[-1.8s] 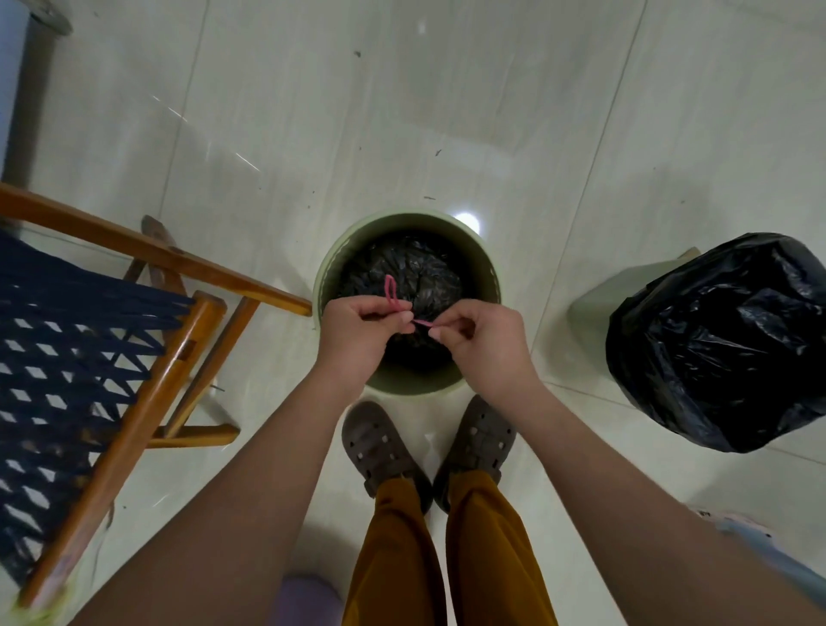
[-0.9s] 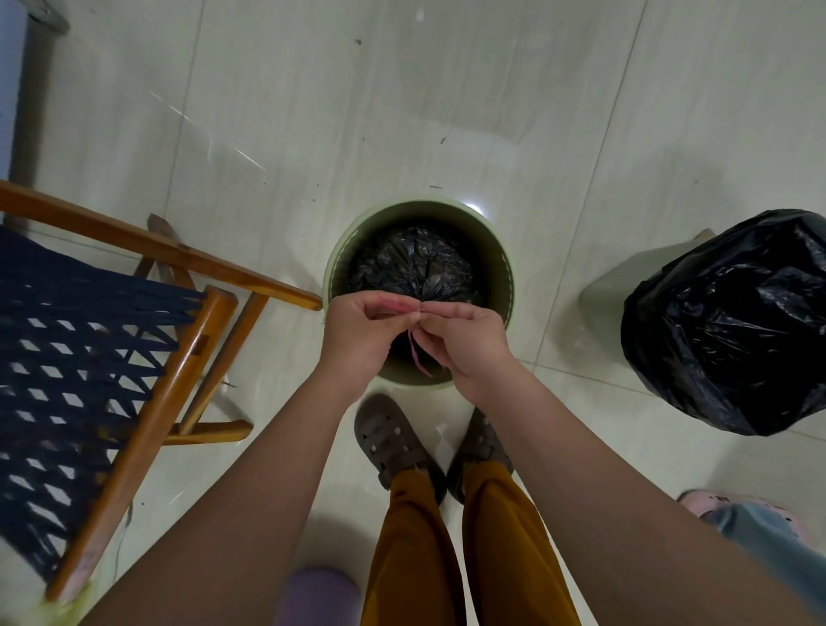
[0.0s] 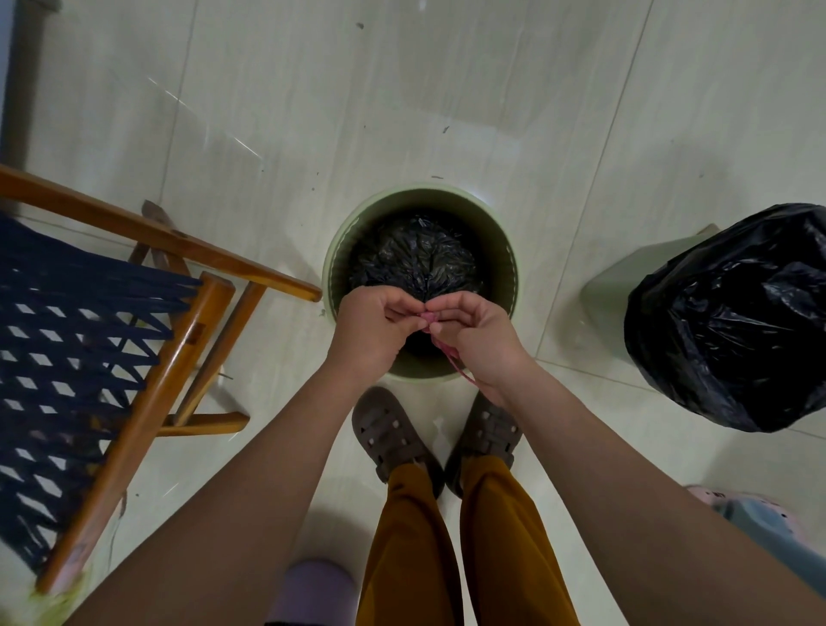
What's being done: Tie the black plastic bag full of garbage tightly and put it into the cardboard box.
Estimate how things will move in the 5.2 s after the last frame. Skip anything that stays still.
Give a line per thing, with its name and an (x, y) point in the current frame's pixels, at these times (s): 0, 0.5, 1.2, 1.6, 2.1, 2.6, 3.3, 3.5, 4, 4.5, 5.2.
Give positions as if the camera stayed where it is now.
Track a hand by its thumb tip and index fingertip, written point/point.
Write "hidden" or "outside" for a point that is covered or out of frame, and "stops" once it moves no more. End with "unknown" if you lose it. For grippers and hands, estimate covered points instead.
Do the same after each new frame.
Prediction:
full black garbage bag with pink drawstring: (418, 265) (417, 272) (413, 276) (420, 279) (414, 281) (408, 282) (393, 256) (312, 201) hidden hidden hidden
left hand: (430, 322)/(430, 308) (387, 309)/(394, 311) (366, 280)/(362, 246) (387, 272)/(370, 245) (394, 288)/(388, 272) (386, 309)/(369, 286) (329, 325)/(299, 265) (195, 419)/(169, 277) unknown
right hand: (434, 329)/(426, 311) (471, 315)/(450, 305) (441, 280)/(454, 234) (435, 290)/(464, 243) (431, 285)/(442, 282) (438, 288)/(444, 291) (462, 264)/(482, 287) unknown

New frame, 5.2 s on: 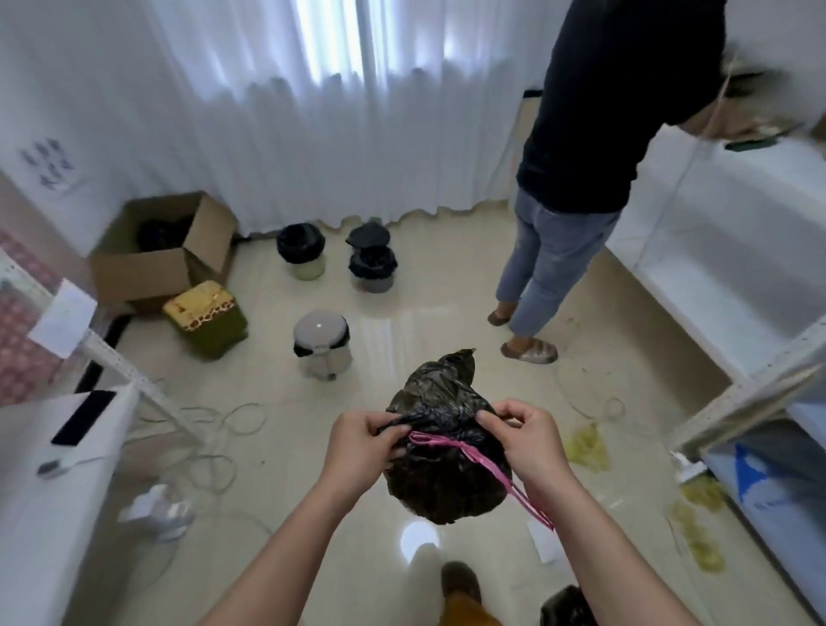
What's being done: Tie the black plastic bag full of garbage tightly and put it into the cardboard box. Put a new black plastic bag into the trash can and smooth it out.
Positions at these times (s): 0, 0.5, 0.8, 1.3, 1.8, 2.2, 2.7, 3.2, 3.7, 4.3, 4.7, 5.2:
full black garbage bag with pink drawstring: (443, 439) (342, 276) (322, 230) (316, 167) (289, 138) (244, 133) (185, 132) (141, 144) (127, 179) (132, 225) (129, 231) (129, 231)
left hand: (403, 429)/(418, 425) (304, 266)/(312, 262) (288, 219)/(292, 218) (290, 156)/(294, 150) (268, 128)/(271, 124) (220, 122)/(224, 117) (161, 118)/(163, 116) (120, 134)/(121, 129) (102, 170)/(102, 162) (101, 213)/(101, 218) (136, 222)/(114, 226) (174, 225)/(161, 231)
right hand: (473, 415)/(482, 430) (352, 244)/(358, 244) (325, 197)/(330, 197) (319, 140)/(321, 139) (287, 112)/(290, 112) (240, 107)/(243, 106) (178, 104)/(184, 105) (135, 119)/(138, 117) (123, 158)/(126, 158) (125, 206)/(124, 208) (134, 213)/(117, 212) (164, 224)/(146, 230)

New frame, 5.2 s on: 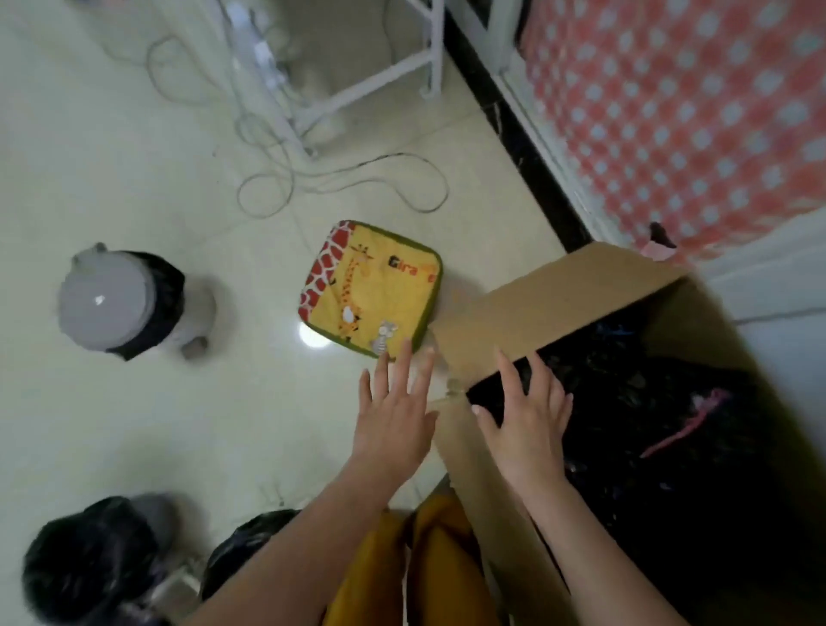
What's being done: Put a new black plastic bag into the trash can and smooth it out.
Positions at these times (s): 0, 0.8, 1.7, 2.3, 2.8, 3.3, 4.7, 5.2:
left hand: (436, 404)/(426, 342) outside outside outside outside outside outside outside
right hand: (476, 402)/(502, 347) outside/(80, 593) outside outside outside outside outside outside

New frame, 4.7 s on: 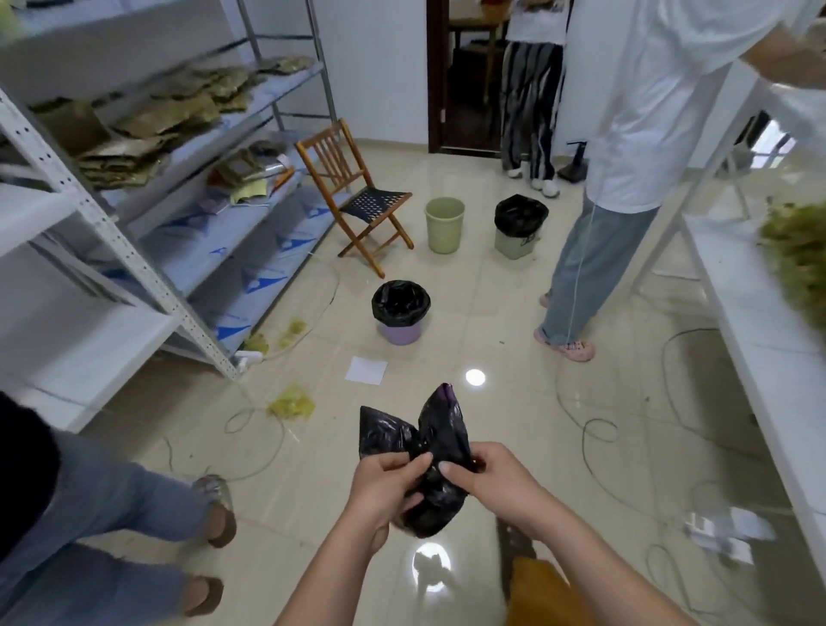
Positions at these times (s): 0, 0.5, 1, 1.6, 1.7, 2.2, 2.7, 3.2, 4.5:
new black plastic bag with purple drawstring: (421, 458) (446, 293) (432, 192) (463, 139) (467, 124) (464, 113) (451, 98) (445, 93) (452, 89)
left hand: (430, 457)/(425, 463) (435, 297)/(436, 297) (425, 196)/(431, 193) (456, 129)/(449, 136) (465, 104)/(455, 110) (452, 106)/(454, 103) (442, 105)/(446, 102) (446, 89)/(446, 91) (430, 90)/(429, 92)
right hand: (439, 465)/(434, 467) (478, 267)/(477, 263) (459, 175)/(456, 178) (475, 122)/(474, 124) (473, 114)/(472, 117) (464, 104)/(463, 105) (457, 92)/(460, 87) (448, 88)/(449, 89) (472, 85)/(472, 80)

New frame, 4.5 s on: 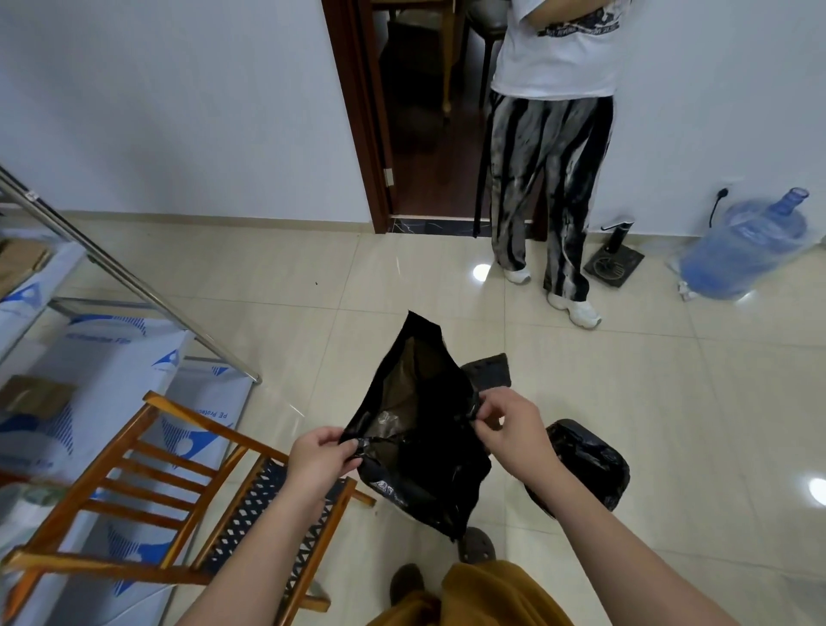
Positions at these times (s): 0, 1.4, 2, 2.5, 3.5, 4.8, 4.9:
new black plastic bag with purple drawstring: (421, 426) (436, 411) (442, 422) (423, 418) (408, 450) (427, 469) (426, 469)
left hand: (352, 443)/(349, 432) (358, 412)/(358, 408) (378, 439)/(383, 415) (360, 436)/(366, 422) (366, 447)/(369, 440) (395, 471)/(393, 471) (393, 473)/(390, 471)
right hand: (483, 421)/(485, 423) (496, 392)/(507, 397) (497, 427)/(483, 408) (456, 408)/(446, 383) (445, 452)/(442, 441) (460, 475)/(461, 461) (464, 479)/(461, 463)

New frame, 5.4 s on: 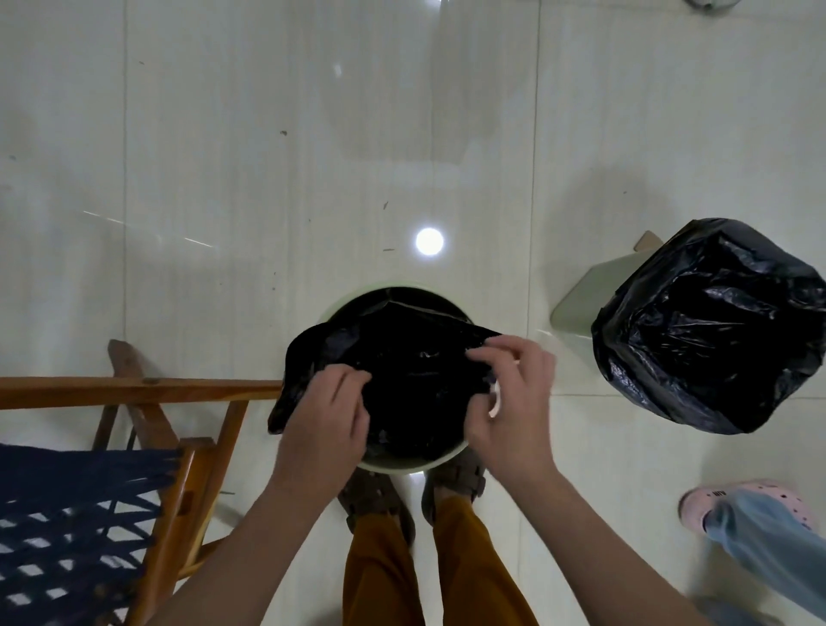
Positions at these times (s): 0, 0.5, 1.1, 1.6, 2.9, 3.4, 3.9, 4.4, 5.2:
new black plastic bag with purple drawstring: (400, 374) (400, 364) (401, 379) (397, 360) (397, 368) (390, 354) (391, 349) (393, 349) (399, 346)
left hand: (355, 401)/(362, 375) (371, 351)/(361, 285) (349, 400)/(312, 345) (333, 409)/(288, 362) (354, 407)/(339, 407) (353, 409)/(334, 388) (381, 401)/(381, 354) (358, 394)/(329, 345) (369, 400)/(349, 396)
right hand: (487, 394)/(470, 352) (435, 358)/(446, 291) (460, 389)/(486, 336) (477, 375)/(501, 331) (458, 383)/(483, 370) (449, 363)/(475, 346) (415, 397)/(426, 344) (421, 395)/(440, 367) (420, 399)/(433, 391)

